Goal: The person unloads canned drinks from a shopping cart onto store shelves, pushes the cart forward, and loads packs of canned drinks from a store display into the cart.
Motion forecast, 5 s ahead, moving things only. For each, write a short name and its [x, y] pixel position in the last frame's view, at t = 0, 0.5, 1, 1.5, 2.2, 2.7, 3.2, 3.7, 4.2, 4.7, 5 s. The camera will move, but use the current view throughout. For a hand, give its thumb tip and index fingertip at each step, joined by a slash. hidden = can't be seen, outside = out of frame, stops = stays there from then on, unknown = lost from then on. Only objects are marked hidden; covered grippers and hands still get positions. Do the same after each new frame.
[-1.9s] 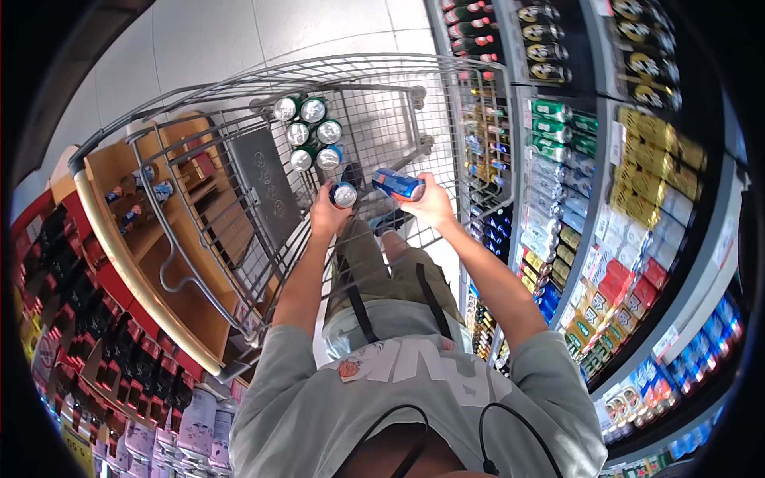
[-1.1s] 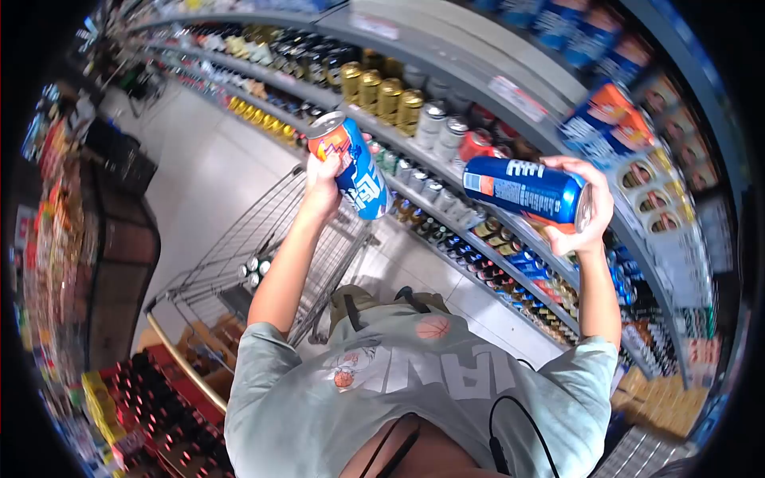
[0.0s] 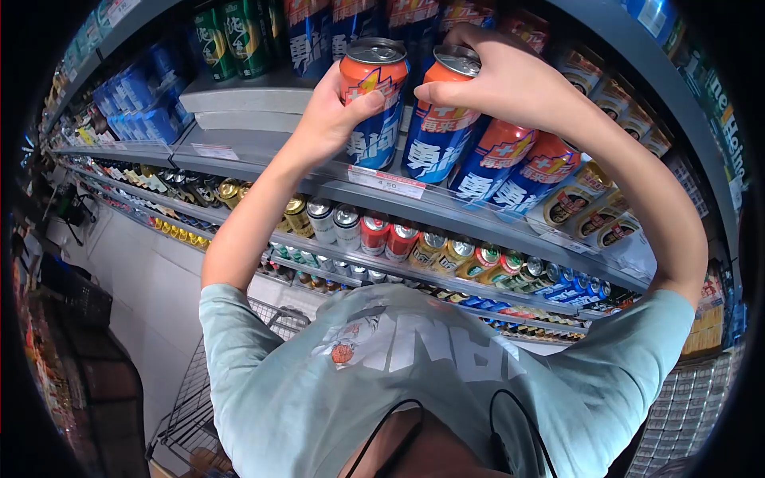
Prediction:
blue and orange beer can: [373, 105] [388, 112] [392, 116] [387, 132] stops
blue and orange beer can: [442, 117] [446, 126] [445, 133] [441, 146] stops
blue and orange beer can: [250, 401] [250, 401] [250, 401] [250, 401] [250, 401] [250, 401] [252, 401] [258, 400] [271, 389] [270, 369] [344, 351]
green beer can: [241, 413] [241, 413] [241, 413] [241, 413] [241, 413] [241, 413] [247, 412] [253, 411] [266, 409] [248, 396] [227, 346]
left hand: [383, 91]/[378, 64] [405, 118]/[387, 74] [402, 136]/[390, 79] [366, 113]/[338, 67] [268, 407]/[263, 404] [249, 423]/[240, 424] [249, 413]/[236, 415] [245, 408]/[236, 413] [256, 416]/[245, 416] [223, 406]/[216, 399] [171, 373]/[186, 354]
right hand: [429, 98]/[454, 59] [421, 107]/[446, 83] [421, 118]/[440, 88] [485, 93]/[504, 84] [412, 384]/[421, 399] [324, 417]/[331, 427] [249, 411]/[245, 392] [247, 410]/[243, 394] [257, 399]/[262, 384] [256, 395]/[249, 365] [319, 387]/[319, 344]

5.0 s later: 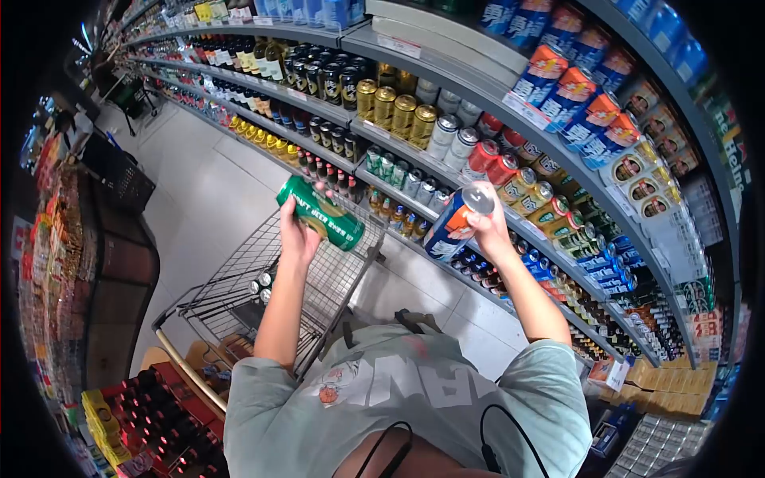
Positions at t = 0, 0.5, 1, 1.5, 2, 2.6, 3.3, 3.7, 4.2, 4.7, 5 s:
metal shopping cart: [281, 281] [281, 281] [281, 281] [281, 281] [281, 281] [281, 281] [281, 281] [307, 271] [298, 272] [293, 266] [289, 266]
blue and orange beer can: [458, 223] [543, 169] [519, 53] [513, 42] [511, 61] [512, 54] [502, 68] stops
green beer can: [320, 213] [434, 78] [472, 11] [477, 26] [479, 37] [478, 49] stops
left hand: [287, 194]/[310, 184] [412, 25]/[440, 36] outside [485, 13]/[482, 4] [492, 32]/[486, 20] [474, 24]/[464, 7] [351, 284]/[335, 281] [344, 306]/[333, 314] [336, 300]/[325, 309] [328, 292]/[316, 302] [324, 288]/[314, 296]
right hand: [467, 215]/[467, 190] [571, 149]/[552, 118] [534, 27]/[532, 14] [513, 17]/[520, 11] [508, 33]/[528, 34] [521, 16]/[532, 25] [512, 233]/[508, 243] [488, 281]/[475, 305] [472, 286]/[465, 308] [486, 310]/[477, 326] [482, 314]/[472, 329]

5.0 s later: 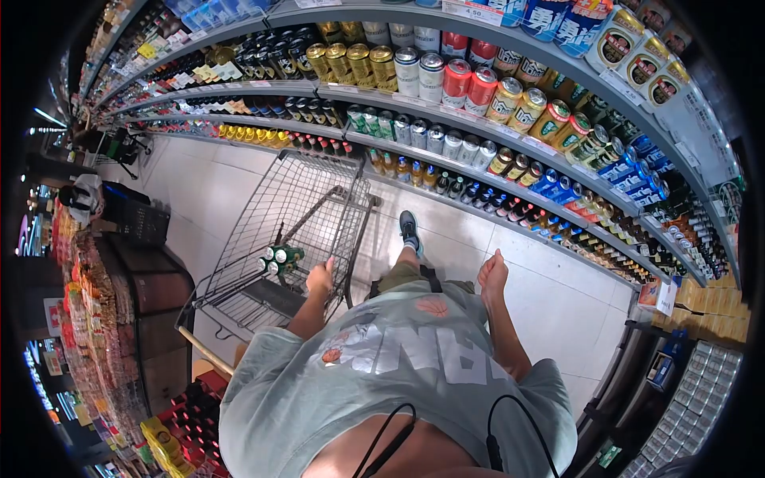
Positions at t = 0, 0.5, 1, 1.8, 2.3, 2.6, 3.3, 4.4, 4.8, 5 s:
metal shopping cart: [289, 245] [281, 246] [244, 256] [239, 206] stops
green beer can: [274, 265] [274, 265] [274, 265] [274, 265] [268, 264] [271, 263] [249, 178] outside outside outside
green beer can: [285, 256] [285, 256] [285, 256] [271, 254] [272, 253] [279, 241] [299, 132] outside outside outside
left hand: [333, 258]/[326, 269] [323, 280]/[320, 285] [315, 289]/[313, 295] [269, 275]/[262, 274] [263, 258]/[250, 261] [265, 258]/[255, 260] [221, 169]/[219, 167] outside outside outside
right hand: [500, 249]/[492, 268] [471, 249]/[466, 263] [376, 211]/[376, 224] [273, 260]/[264, 242] [267, 256]/[264, 241] [271, 246]/[271, 231] [279, 119]/[290, 105] outside outside outside

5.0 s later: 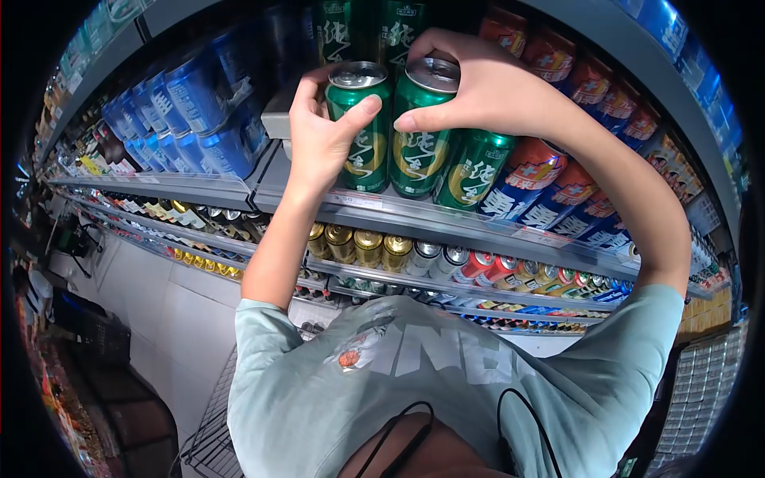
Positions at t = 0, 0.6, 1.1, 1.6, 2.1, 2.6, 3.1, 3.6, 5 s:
green beer can: [360, 127] [361, 132] [360, 146] stops
green beer can: [423, 127] [419, 139] [416, 157] stops
green beer can: [246, 420] [246, 420] [246, 420] [246, 420] [246, 420] [246, 420] [246, 420] [242, 410] [229, 394]
green beer can: [255, 411] [255, 411] [255, 411] [255, 411] [255, 411] [255, 411] [255, 411] [249, 410] [369, 413]
left hand: [380, 99]/[346, 67] [385, 111]/[349, 80] [333, 124]/[300, 94] [346, 366]/[371, 335] [397, 472]/[409, 453] [378, 470]/[379, 460] [228, 426]/[224, 423] [247, 417]/[236, 407] [188, 400]/[195, 381]
right hand: [406, 124]/[420, 60] [410, 140]/[415, 100] [415, 160]/[419, 81] [420, 378]/[421, 348] [411, 454]/[411, 456] [377, 462]/[379, 472] [300, 432]/[301, 438] [244, 420]/[229, 406] [372, 461]/[355, 432]

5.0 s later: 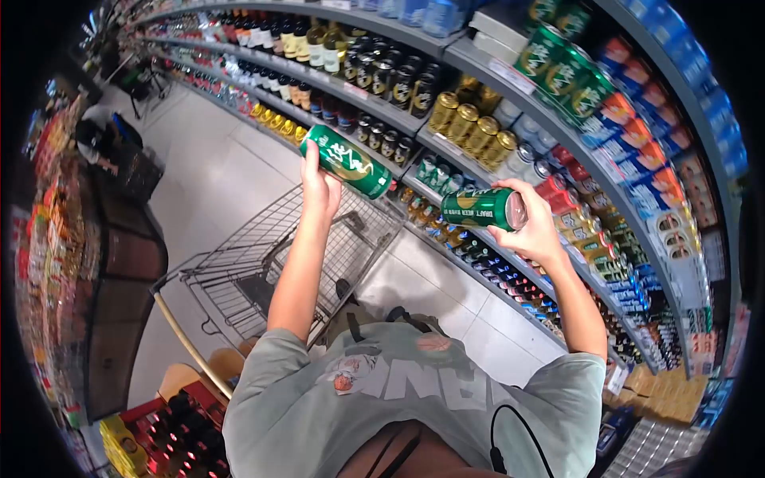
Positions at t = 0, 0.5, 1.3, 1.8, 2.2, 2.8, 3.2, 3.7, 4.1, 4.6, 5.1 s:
metal shopping cart: [287, 263] [287, 263] [287, 263] [287, 263] [287, 263] [287, 263] [287, 263] [287, 263] [287, 263] [298, 269] [304, 272]
green beer can: [347, 161] [484, 37] [483, 9] [480, 21] [481, 21] [479, 19] [477, 26] stops
green beer can: [483, 209] [576, 122] [517, 18] [505, 32] [503, 39] [498, 41] [507, 34] [508, 41] stops
left hand: [308, 142]/[325, 132] [507, 11]/outside outside outside outside outside [484, 19]/outside [422, 240]/[425, 249] [361, 293]/[360, 284] [253, 320]/[231, 320] [245, 320]/[247, 324]
right hand: [493, 229]/[501, 183] [607, 121]/[609, 88] outside [512, 3]/[523, 1] [509, 9]/[522, 11] [507, 10]/[518, 12] [540, 16]/[545, 14] [531, 232]/[536, 226] [513, 295]/[510, 300] [470, 291]/[465, 290] [382, 206]/[389, 191]

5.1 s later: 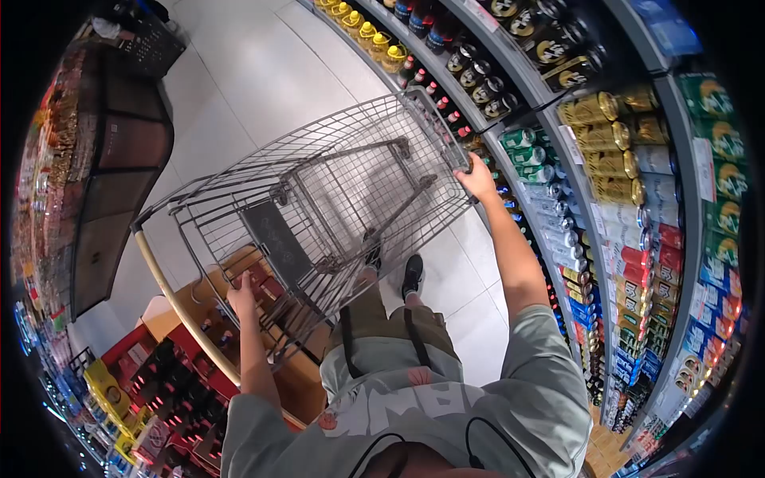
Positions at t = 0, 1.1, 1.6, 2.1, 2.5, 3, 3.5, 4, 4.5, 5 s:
metal shopping cart: [329, 209] [368, 269] [422, 316] [455, 347] [487, 369] [512, 396] [523, 410] [535, 418] [543, 427] [548, 433]
left hand: [245, 273]/[247, 275] [267, 292]/[269, 295] [328, 304]/[323, 308] [397, 324]/[390, 323] [451, 352]/[446, 349] [494, 384]/[488, 381] [517, 401]/[512, 397] [532, 415]/[529, 413] [540, 427]/[538, 425] [542, 434]/[539, 432]
right hand: [457, 170]/[470, 153] [488, 287]/[491, 287] [494, 358]/[493, 359] [485, 394]/[483, 395] [490, 412]/[487, 413] [503, 428]/[501, 428] [509, 437]/[508, 437] [515, 443]/[514, 444] [522, 450]/[520, 450] [535, 449]/[533, 449]

